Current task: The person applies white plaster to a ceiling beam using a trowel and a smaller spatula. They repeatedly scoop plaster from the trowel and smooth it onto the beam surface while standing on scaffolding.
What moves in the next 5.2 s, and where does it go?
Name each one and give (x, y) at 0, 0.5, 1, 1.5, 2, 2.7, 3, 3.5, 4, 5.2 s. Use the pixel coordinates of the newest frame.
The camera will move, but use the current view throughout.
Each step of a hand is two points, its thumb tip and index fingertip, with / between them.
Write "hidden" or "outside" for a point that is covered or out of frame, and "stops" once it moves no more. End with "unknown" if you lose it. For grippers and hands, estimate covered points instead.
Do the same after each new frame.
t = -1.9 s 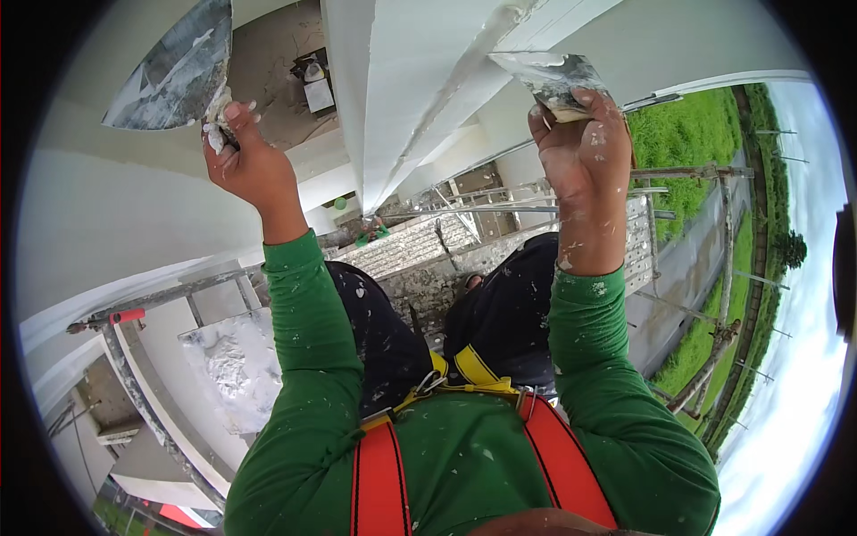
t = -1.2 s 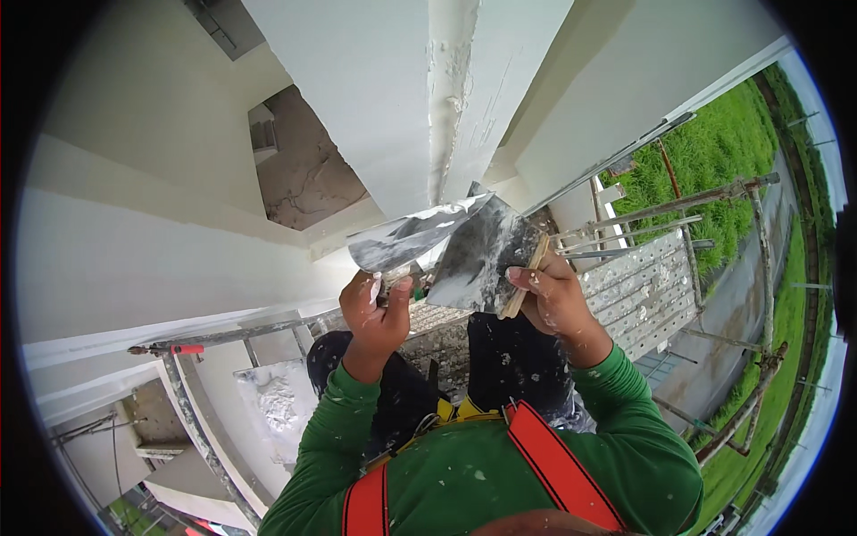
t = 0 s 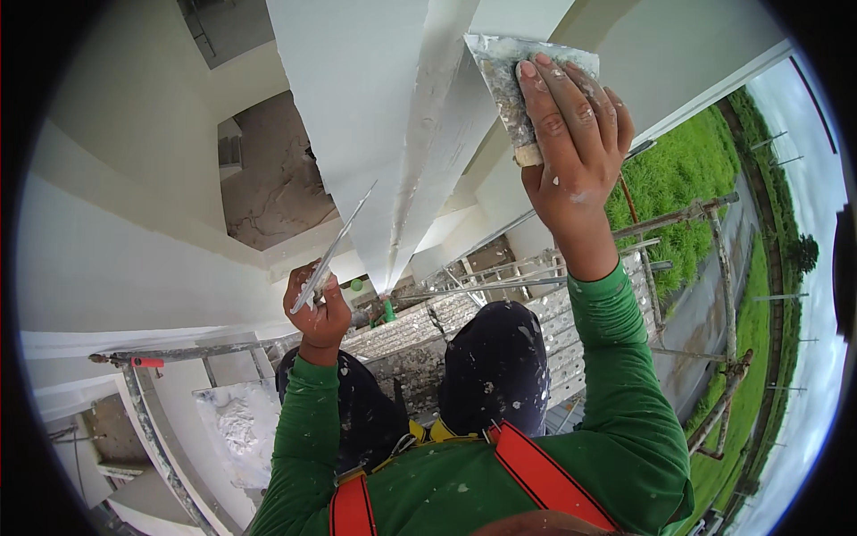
wide triangular plastering trowel: (328, 257) (314, 261) (325, 257) (326, 258) (327, 258) (329, 254) (327, 253) (321, 255) (319, 259) (402, 266)
small scraper with wooden grip: (529, 87) (468, 189) (498, 121) (533, 72) (554, 77) (535, 99) (548, 18) (516, 131) (535, 53) (520, 213)
left hand: (330, 276)/(319, 268) (322, 284)/(314, 275) (331, 283)/(321, 271) (331, 280)/(324, 269) (332, 282)/(325, 271) (334, 278)/(327, 267) (329, 279)/(324, 270) (327, 280)/(317, 270) (326, 286)/(320, 277) (388, 313)/(399, 312)
right hand: (541, 130)/(523, 78) (481, 208)/(462, 180) (500, 145)/(480, 115) (545, 106)/(518, 57) (558, 113)/(547, 56) (541, 135)/(514, 92) (551, 54)/(514, 4) (526, 158)/(500, 120) (546, 86)/(516, 29) (497, 267)/(503, 236)

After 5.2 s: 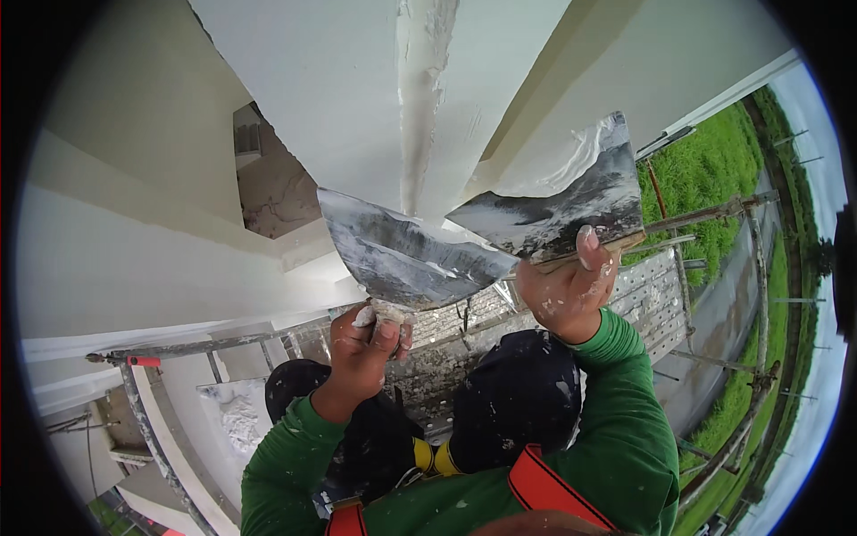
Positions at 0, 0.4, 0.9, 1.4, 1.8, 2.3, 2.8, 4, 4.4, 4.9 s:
wide triangular plastering trowel: (408, 261) (391, 266) (231, 269) (189, 262) (204, 265) (206, 258) (211, 258) (209, 247) stops
small scraper with wooden grip: (562, 198) (473, 299) (542, 132) (488, 159) (521, 148) (476, 163) (497, 184) (461, 190) (468, 216) (492, 129)
left hand: (389, 321)/(405, 319) (335, 301)/(335, 273) (282, 302)/(278, 294) (247, 311)/(247, 288) (264, 317)/(265, 294) stops
right hand: (530, 269)/(541, 228) (513, 293)/(490, 274) (551, 167)/(534, 117) (491, 180)/(464, 153) (515, 179)/(497, 140) (489, 187)/(461, 157) (493, 206)/(479, 181) (465, 209)/(445, 191) (476, 240)/(459, 218) (504, 157)/(480, 120)

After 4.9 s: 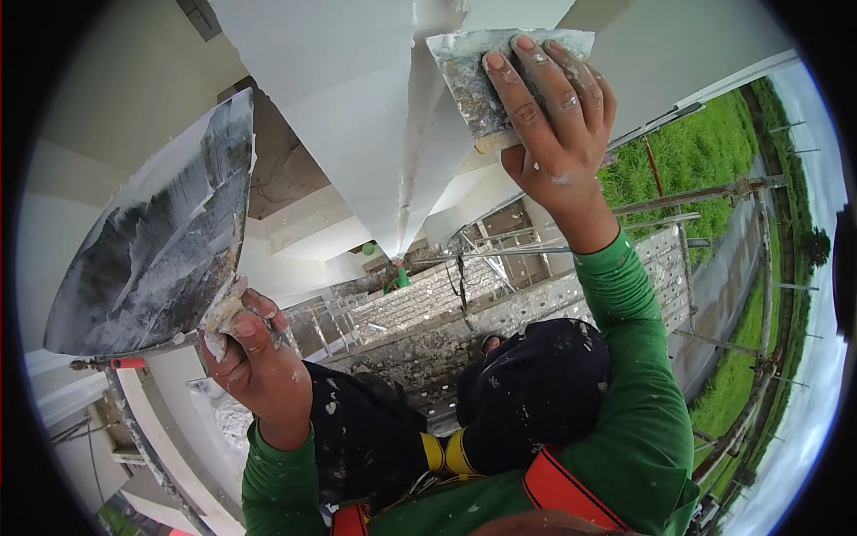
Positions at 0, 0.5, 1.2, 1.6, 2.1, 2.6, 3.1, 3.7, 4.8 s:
wide triangular plastering trowel: (163, 244) (159, 246) (158, 252) (158, 242) (162, 240) (354, 233) (362, 210) (146, 365) (225, 420)
small scraper with wooden grip: (506, 78) (453, 193) (528, 49) (453, 170) (445, 199) (533, 181) (544, 217) hidden (567, 255)
left hand: (237, 321)/(237, 288) (240, 328)/(238, 294) (237, 330)/(232, 293) (238, 323)/(237, 292) (240, 324)/(238, 296) (338, 328)/(352, 312) (375, 315)/(381, 308) (189, 388)/(205, 382) (256, 440)/(258, 443)
right hand: (519, 111)/(493, 65) (463, 213)/(442, 196) (553, 79)/(527, 19) (467, 192)/(442, 173) (454, 220)/(440, 207) (533, 228)/(529, 212) (520, 233)/(515, 218) (612, 226)/(623, 208) (577, 252)/(583, 245)

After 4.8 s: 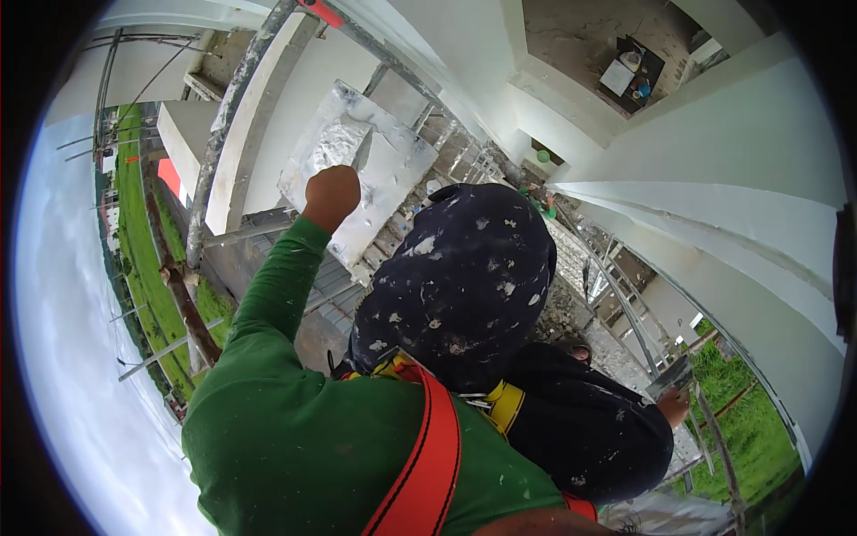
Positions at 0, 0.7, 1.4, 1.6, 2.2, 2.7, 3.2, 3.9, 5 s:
wide triangular plastering trowel: (343, 145) (557, 147) (545, 89) outside (640, 14) (676, 40) (695, 60) (683, 39) (735, 108)
small scraper with wooden grip: (668, 377) (718, 412) (740, 359) (692, 283) (652, 227) (676, 239) (719, 290) (658, 231) (738, 344)
left hand: (348, 187)/(345, 191) (524, 124)/(527, 91) (586, 176)/(588, 138) (602, 99)/(588, 96) (621, 102)/(598, 100) (646, 119)/(630, 111) (663, 133)/(645, 129) (646, 123)/(628, 117) (692, 200)/(674, 197)
right hand: (675, 384)/(680, 386) (728, 432)/(731, 400) (739, 387)/(745, 362) (691, 302)/(694, 291) (653, 234)/(654, 229) (681, 243)/(683, 241) (721, 307)/(725, 290) (661, 238)/(664, 227) (729, 370)/(740, 356)

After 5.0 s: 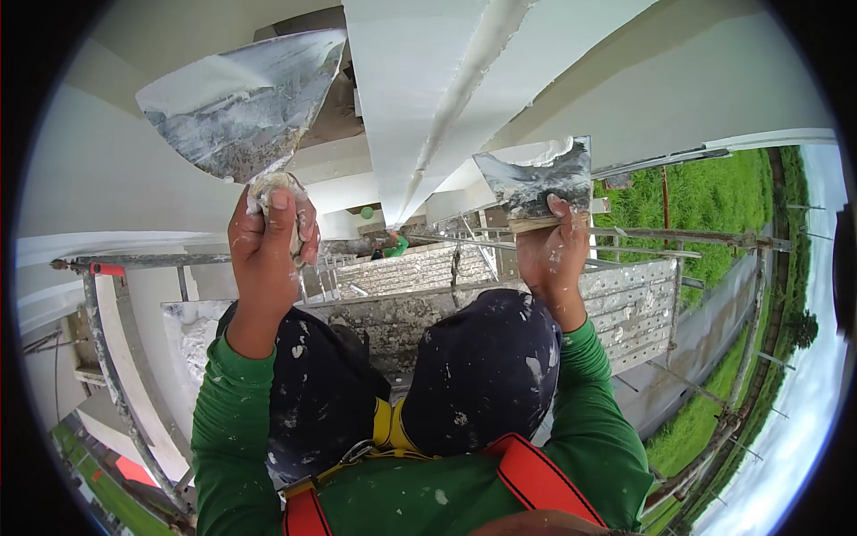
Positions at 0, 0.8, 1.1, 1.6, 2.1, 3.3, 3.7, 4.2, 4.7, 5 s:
wide triangular plastering trowel: (248, 107) (190, 143) (215, 142) (238, 147) (236, 153) (233, 156) (244, 156) (244, 158) (238, 166) (245, 158)
small scraper with wooden grip: (540, 180) (455, 195) (445, 183) (445, 188) (447, 179) (444, 183) (464, 163) (511, 112) (473, 190) (443, 190)
left hand: (275, 195)/(293, 197) (216, 257)/(279, 221) (241, 260)/(289, 221) (268, 253)/(306, 222) (269, 263)/(304, 234) (259, 266)/(285, 239) (269, 269)/(303, 240) (269, 276)/(303, 244) (264, 288)/(298, 249) (270, 272)/(294, 244)
right hand: (555, 203)/(557, 182) (465, 199)/(462, 191) (452, 182)/(451, 176) (451, 188)/(449, 182) (451, 178)/(451, 180) (446, 185)/(442, 179) (469, 162)/(466, 160) (547, 107)/(528, 102) (480, 201)/(478, 191) (447, 190)/(443, 186)

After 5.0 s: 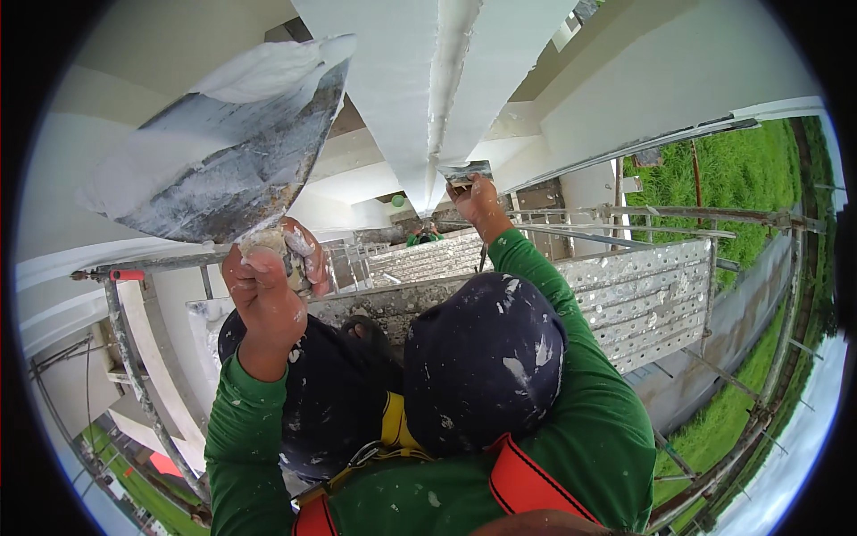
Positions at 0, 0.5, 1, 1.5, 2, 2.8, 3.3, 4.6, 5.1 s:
wide triangular plastering trowel: (228, 154) (228, 148) (221, 169) (230, 165) (372, 166) (236, 156) (256, 148) (275, 144) (318, 184)
small scraper with wooden grip: (466, 173) (466, 180) (468, 157) (497, 112) (645, 113) (480, 181) (521, 114) (519, 177) (491, 170)
left hand: (255, 268)/(288, 236) (250, 259)/(293, 232) (250, 275)/(288, 242) (254, 272)/(295, 239) (323, 268)/(368, 271) (240, 252)/(302, 250) (253, 246)/(312, 237) (295, 204)/(293, 193) (267, 216)/(256, 195)
right hand: (469, 173)/(465, 169) (471, 181)/(467, 177) (471, 156)/(468, 154) (519, 104)/(502, 104) (640, 181)/(642, 159) (482, 194)/(482, 181) (518, 130)/(522, 99) (548, 171)/(519, 153) (557, 158)/(489, 124)

